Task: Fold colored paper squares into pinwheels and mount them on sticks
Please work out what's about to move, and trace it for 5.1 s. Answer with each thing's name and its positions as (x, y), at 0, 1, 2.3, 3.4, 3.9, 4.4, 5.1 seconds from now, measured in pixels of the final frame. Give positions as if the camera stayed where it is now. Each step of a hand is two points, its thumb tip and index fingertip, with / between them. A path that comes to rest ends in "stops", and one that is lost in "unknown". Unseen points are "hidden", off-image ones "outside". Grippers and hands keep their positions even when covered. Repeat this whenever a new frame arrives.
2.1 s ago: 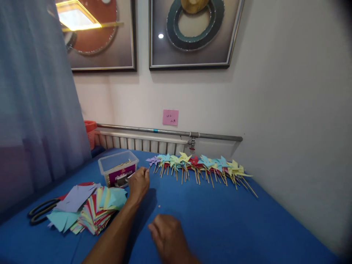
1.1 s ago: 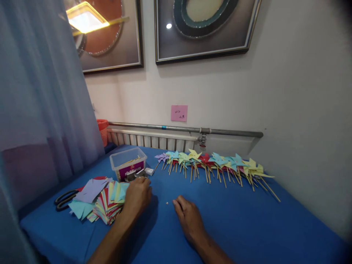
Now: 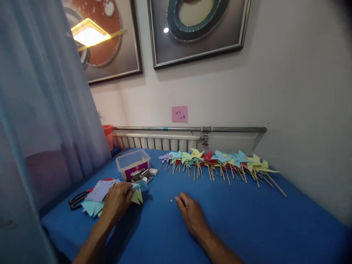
light blue pinwheel paper: (136, 186) (187, 187) (187, 190) (188, 193) stops
left hand: (134, 187)/(135, 188) (183, 181)/(180, 184) unknown
right hand: (177, 196)/(181, 207) (190, 184)/(189, 184) (188, 188)/(189, 185) (192, 182)/(193, 186) (188, 186)/(192, 186) stops

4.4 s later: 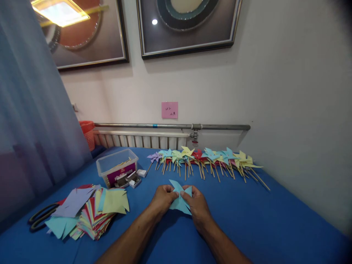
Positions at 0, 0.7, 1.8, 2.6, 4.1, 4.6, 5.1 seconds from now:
light blue pinwheel paper: (180, 198) (180, 198) (175, 191) (178, 196) (174, 187) stops
left hand: (180, 193)/(173, 195) (181, 194)/(173, 195) (175, 187)/(170, 189) (180, 191)/(174, 193) (174, 185)/(168, 188) (177, 186)/(172, 188) (177, 188)/(172, 189)
right hand: (179, 190)/(183, 188) (180, 190)/(183, 189) (178, 190)/(177, 185) (180, 190)/(181, 187) (175, 194)/(176, 193) (177, 192)/(177, 198) (177, 192)/(179, 200)

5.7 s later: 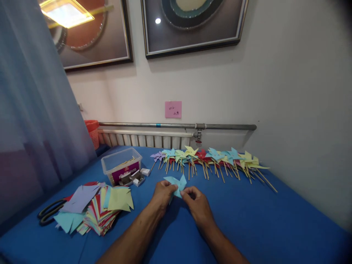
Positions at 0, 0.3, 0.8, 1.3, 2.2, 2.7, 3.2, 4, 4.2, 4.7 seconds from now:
light blue pinwheel paper: (178, 186) (167, 179) (179, 190) (183, 193) (187, 188) (187, 188) (187, 189) (185, 191) stops
small metal pin: hidden (165, 204) hidden hidden hidden hidden (181, 191) hidden hidden hidden
left hand: (178, 184)/(171, 187) (166, 176)/(162, 179) (179, 187)/(174, 190) (183, 190)/(177, 193) (162, 205)/(167, 206) (164, 198)/(165, 199) (185, 191)/(181, 192) (181, 191)/(179, 192) stops
right hand: (183, 190)/(184, 194) (178, 195)/(176, 198) (183, 187)/(181, 188) unknown

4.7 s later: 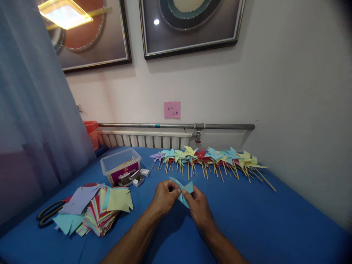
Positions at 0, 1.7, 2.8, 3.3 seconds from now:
light blue pinwheel paper: (183, 191) (179, 193) (191, 186) (187, 188)
left hand: (180, 190)/(178, 192) (182, 191)/(179, 192) (168, 185)/(166, 187) (168, 193)/(169, 194)
right hand: (181, 187)/(181, 190) (180, 189)/(182, 187) (191, 184)/(193, 184) (187, 186)/(189, 186)

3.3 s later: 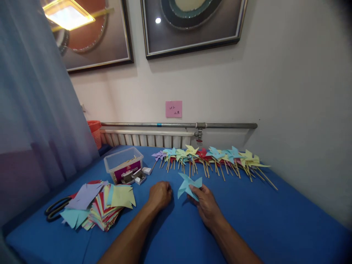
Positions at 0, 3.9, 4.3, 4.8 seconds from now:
thin wooden stick: hidden (131, 149) (163, 168) (166, 172)
left hand: (169, 191)/(171, 192) (133, 154)/(132, 155) (162, 172)/(163, 174) (163, 175)/(164, 178)

